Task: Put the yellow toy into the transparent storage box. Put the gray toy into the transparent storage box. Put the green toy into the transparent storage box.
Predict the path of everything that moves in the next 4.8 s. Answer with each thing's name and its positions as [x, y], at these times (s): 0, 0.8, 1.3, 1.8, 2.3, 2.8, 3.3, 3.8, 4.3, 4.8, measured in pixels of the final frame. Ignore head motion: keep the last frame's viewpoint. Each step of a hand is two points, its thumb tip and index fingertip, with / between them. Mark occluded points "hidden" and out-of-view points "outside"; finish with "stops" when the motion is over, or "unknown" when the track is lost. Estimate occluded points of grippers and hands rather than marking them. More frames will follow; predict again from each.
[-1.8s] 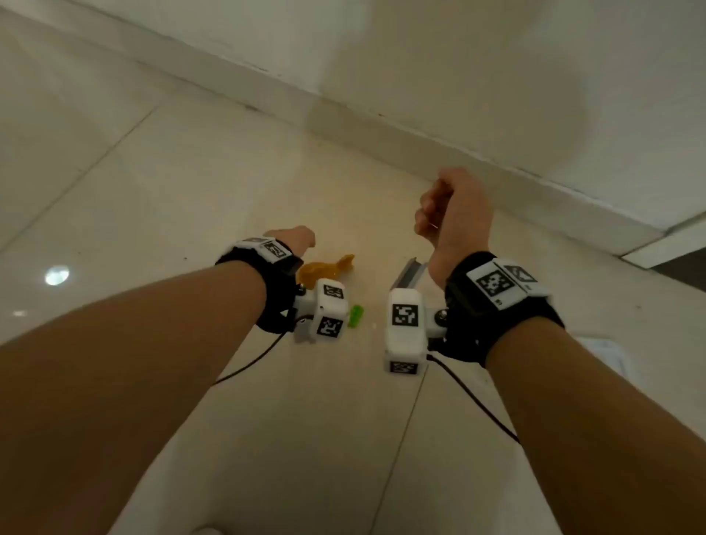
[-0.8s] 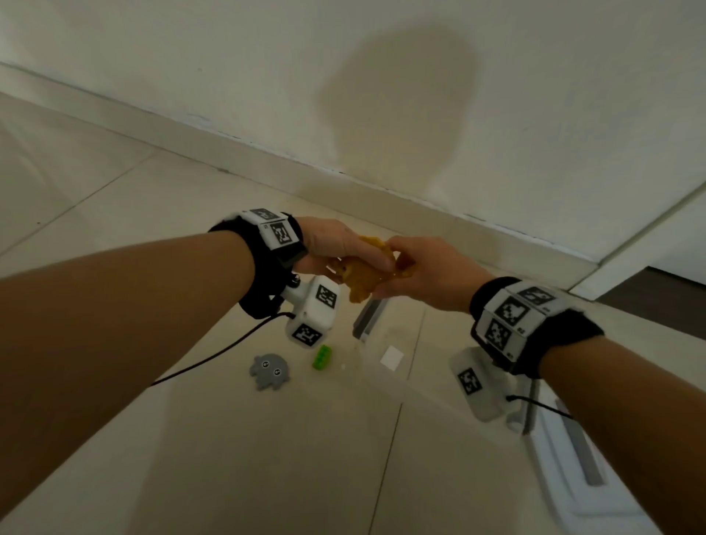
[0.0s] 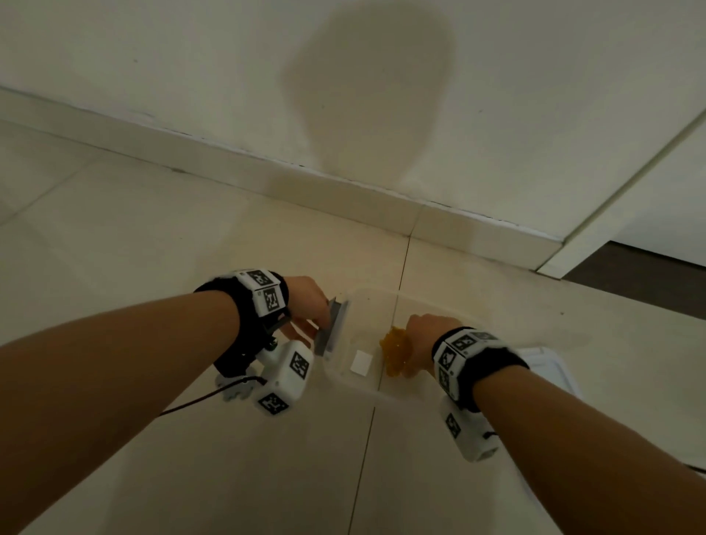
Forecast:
yellow toy fish: [397, 350] [410, 368] stops
flat gray toy with eyes: [234, 386] [242, 382] [246, 379] [252, 364] [319, 274] [366, 290] [376, 340] [369, 357] stops
green toy brick: [292, 360] [292, 360] [292, 360] [292, 360] [292, 360] [292, 360] [292, 360] [291, 361] [298, 346] [336, 359]
right hand: [411, 382]/[414, 338] [376, 324]/[399, 311] [339, 318]/[368, 321] [334, 312]/[364, 317] [333, 271]/[336, 276] [386, 314]/[377, 306] [390, 343]/[399, 350] [388, 333]/[399, 333] [385, 327]/[392, 337] [352, 302]/[356, 295]

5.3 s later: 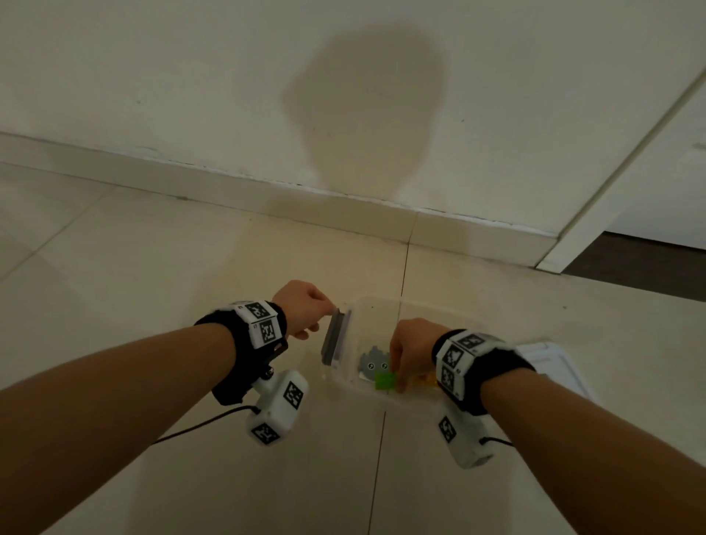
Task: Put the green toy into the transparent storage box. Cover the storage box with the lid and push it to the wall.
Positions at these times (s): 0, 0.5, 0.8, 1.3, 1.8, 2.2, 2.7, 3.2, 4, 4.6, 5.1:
white lid with gray handle: [555, 373] [555, 373] [555, 373] [555, 373] [568, 417] [567, 290] [411, 348] [406, 348] [413, 355] [415, 355] [428, 284]
transparent storage box with gray latches: [417, 357] [417, 357] [417, 357] [417, 357] [417, 357] [417, 357] [417, 357] [417, 357] [403, 380] [404, 379] [415, 314]
left hand: [334, 305]/[332, 311] [340, 316]/[328, 327] [360, 307]/[347, 327] [361, 311]/[350, 328] [360, 306]/[347, 329] [357, 308]/[347, 326] [324, 313]/[328, 328] [334, 307]/[330, 331] [351, 333]/[326, 338] [347, 330]/[328, 338] [349, 266]/[353, 273]
right hand: [396, 391]/[400, 374] [396, 357]/[399, 356] [450, 303]/[456, 312] [555, 390]/[573, 393] [550, 413]/[565, 394] [538, 288]/[560, 281] [399, 358]/[399, 332] [400, 352]/[392, 331] [465, 362]/[487, 364] [465, 358]/[482, 363] [479, 313]/[484, 319]

